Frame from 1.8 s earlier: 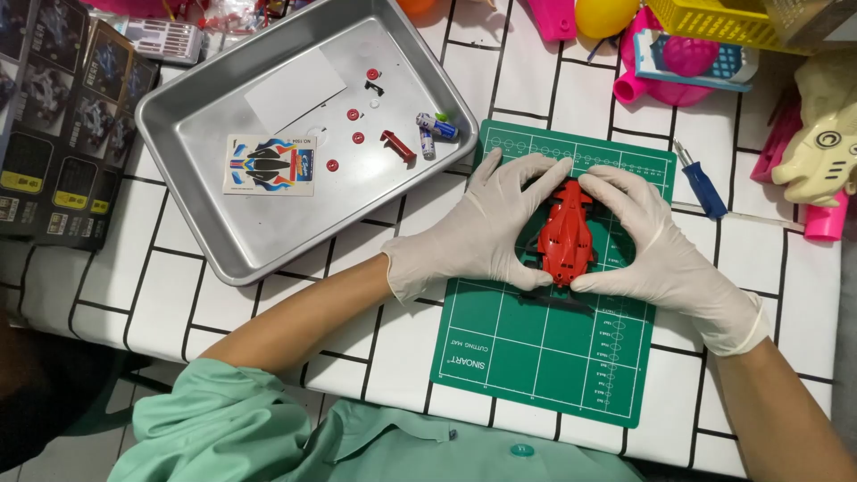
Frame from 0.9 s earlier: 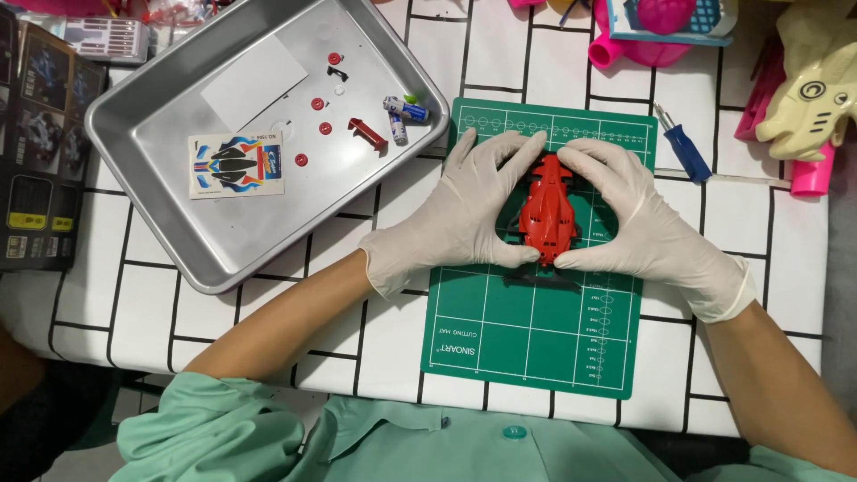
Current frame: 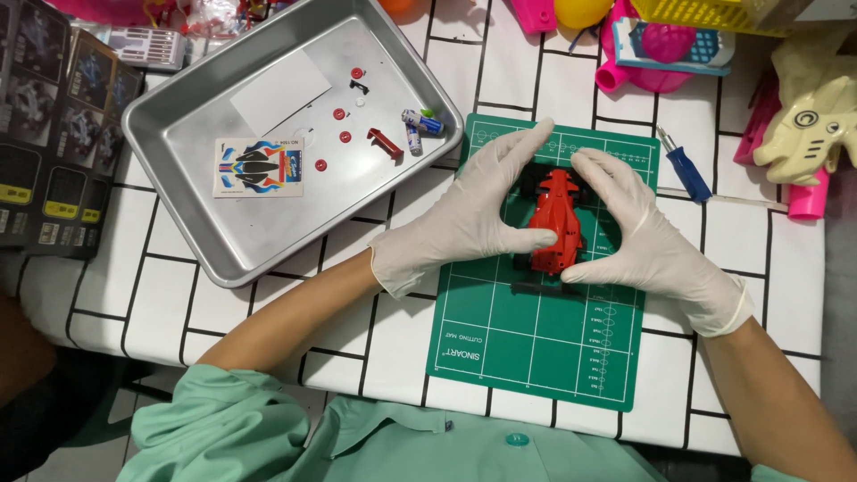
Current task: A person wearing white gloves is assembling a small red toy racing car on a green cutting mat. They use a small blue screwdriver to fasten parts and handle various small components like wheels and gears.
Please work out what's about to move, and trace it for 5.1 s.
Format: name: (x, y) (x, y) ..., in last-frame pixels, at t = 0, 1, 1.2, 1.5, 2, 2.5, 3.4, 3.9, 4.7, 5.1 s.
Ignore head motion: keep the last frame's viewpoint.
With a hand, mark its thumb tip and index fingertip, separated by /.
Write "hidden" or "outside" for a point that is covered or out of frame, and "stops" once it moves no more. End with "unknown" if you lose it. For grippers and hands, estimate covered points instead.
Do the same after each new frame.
small black plastic clip: (359, 86) (359, 86) (359, 86) (359, 86) (369, 89) (378, 93) hidden hidden hidden hidden
left hand: (555, 239)/(550, 126) (360, 83)/(380, 76) (321, 114)/(341, 107) (305, 114)/(335, 102) (342, 113)/(365, 108) (356, 98)/(364, 97) (543, 240)/(553, 224) (551, 258)/(559, 240) (559, 237)/(583, 219) (555, 239)/(583, 217)
right hand: (563, 281)/(573, 156) (587, 220)/(586, 152) (588, 217)/(590, 152) (588, 217)/(590, 150) (587, 217)/(590, 150) (588, 216)/(592, 147) (565, 233)/(566, 230) (571, 242)/(568, 245) (554, 263)/(560, 273) (559, 257)/(567, 278)

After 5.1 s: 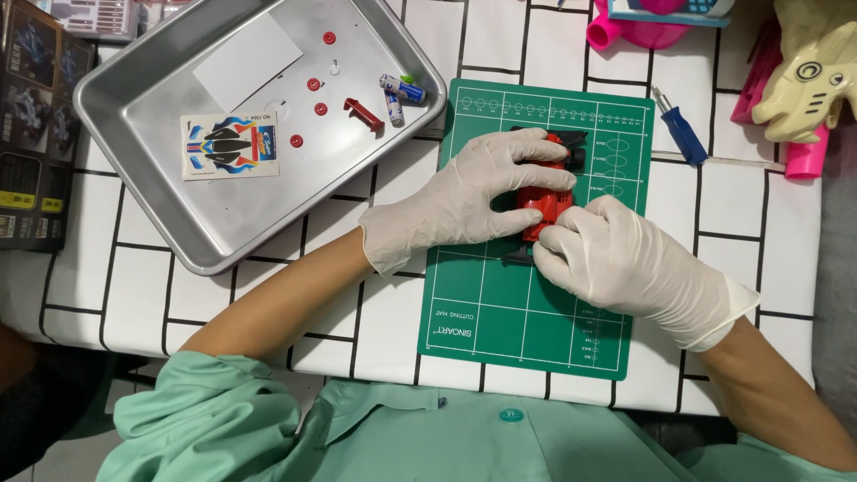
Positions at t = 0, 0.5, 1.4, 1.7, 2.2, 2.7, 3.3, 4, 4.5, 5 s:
left hand: (545, 209)/(573, 185) (541, 206)/(572, 183) (546, 208)/(573, 182) (545, 209)/(572, 183) (543, 211)/(572, 182) (543, 212)/(573, 183) (545, 210)/(572, 182) (544, 210)/(574, 174) (539, 186)/(519, 102) (538, 194)/(526, 106)
right hand: (549, 228)/(558, 250) (548, 229)/(548, 243) (553, 232)/(551, 240) (550, 237)/(560, 249) (547, 241)/(569, 253) (549, 240)/(566, 252) (548, 238)/(573, 250) (556, 237)/(571, 234) (581, 193)/(587, 177) (568, 206)/(570, 187)

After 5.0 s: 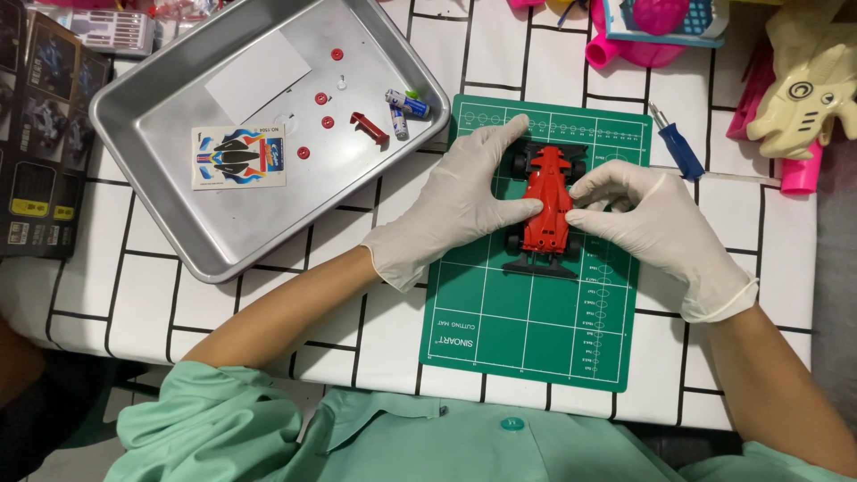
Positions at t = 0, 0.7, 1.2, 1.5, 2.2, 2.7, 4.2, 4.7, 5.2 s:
small red roller wheel: (327, 122) (327, 122) hidden hidden hidden hidden (504, 265) stops
left hand: (538, 206)/(526, 120) (532, 182)/(515, 100) (315, 110)/(326, 92) (297, 125)/(309, 122) (312, 117)/(332, 121) (473, 196)/(479, 198) (496, 279)/(510, 265) stops
right hand: (567, 217)/(570, 199) (574, 212)/(573, 195) (595, 192)/(595, 175) (616, 176)/(620, 155) (643, 156)/(644, 132) (649, 150)/(654, 119) (645, 153)/(642, 125) stops

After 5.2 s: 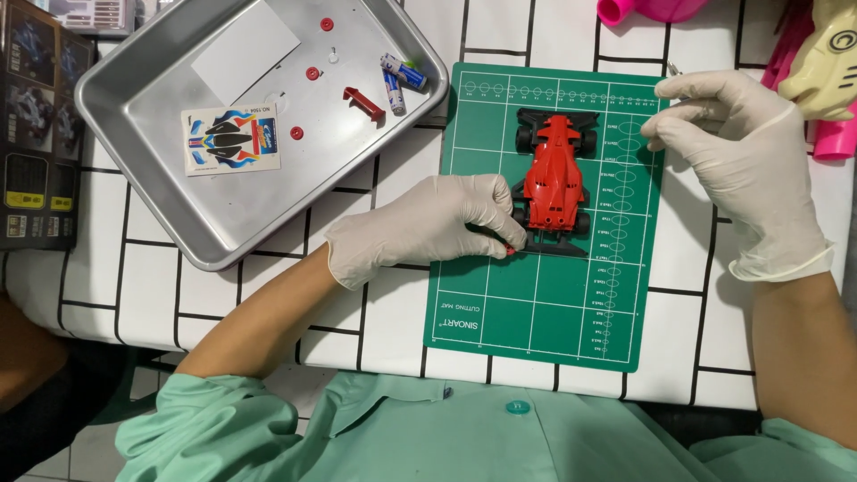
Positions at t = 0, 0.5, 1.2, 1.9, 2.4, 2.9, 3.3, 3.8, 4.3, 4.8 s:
small red roller wheel: (296, 133) (296, 133) (296, 133) (296, 133) (296, 133) (297, 132) (356, 126) (456, 116) (531, 107) (527, 109)
left hand: (502, 260)/(522, 248) (501, 252)/(521, 246) (499, 254)/(525, 242) (491, 247)/(529, 239) (445, 163)/(464, 147) (278, 147)/(300, 140) (282, 118)/(296, 110) (462, 126)/(475, 101) (537, 121)/(544, 90) (520, 117)/(544, 100)
right hand: (662, 119)/(660, 91) (661, 121)/(659, 92) (658, 126)/(652, 98) (621, 155)/(619, 130) (628, 151)/(627, 125) (639, 148)/(631, 123) (642, 146)/(637, 122) (638, 149)/(636, 124) (634, 154)/(632, 129) (631, 157)/(627, 130)

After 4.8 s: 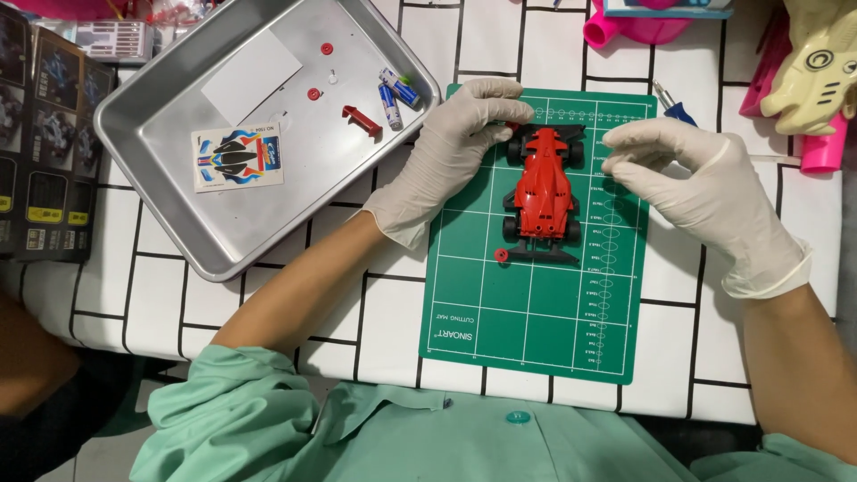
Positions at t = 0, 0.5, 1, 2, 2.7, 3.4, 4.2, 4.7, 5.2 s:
small red roller wheel: (313, 94) (313, 94) (313, 94) hidden hidden (435, 84) (563, 178) (570, 179) (589, 124)
left hand: (509, 133)/(530, 117) (516, 128)/(524, 114) (519, 115)/(516, 106) (305, 55)/(316, 42) (302, 85)/(316, 76) (428, 94)/(445, 68) (555, 179)/(570, 138) (563, 178)/(572, 139) (546, 156)/(539, 89)
right hand: (611, 171)/(607, 145) (610, 170)/(605, 147) (608, 170)/(603, 146) (622, 167)/(612, 138) (618, 166)/(614, 138) (624, 159)/(624, 127) (565, 179)/(595, 142) (563, 169)/(585, 153) (590, 127)/(618, 72)

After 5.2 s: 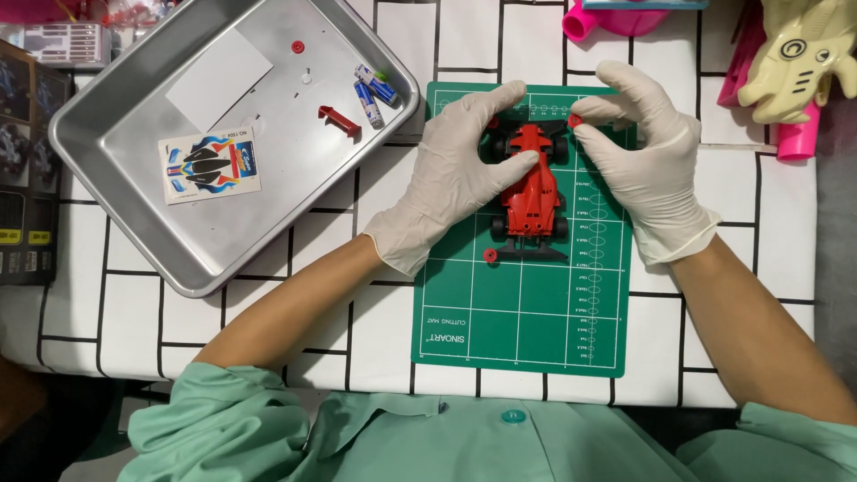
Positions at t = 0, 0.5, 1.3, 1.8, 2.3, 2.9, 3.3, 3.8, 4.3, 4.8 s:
right hand: (575, 125)/(602, 69) (572, 124)/(590, 69) (580, 121)/(581, 75) (571, 123)/(568, 89) (575, 116)/(562, 101) (574, 114)/(557, 117) (584, 112)/(555, 119) (565, 126)/(561, 115) stops

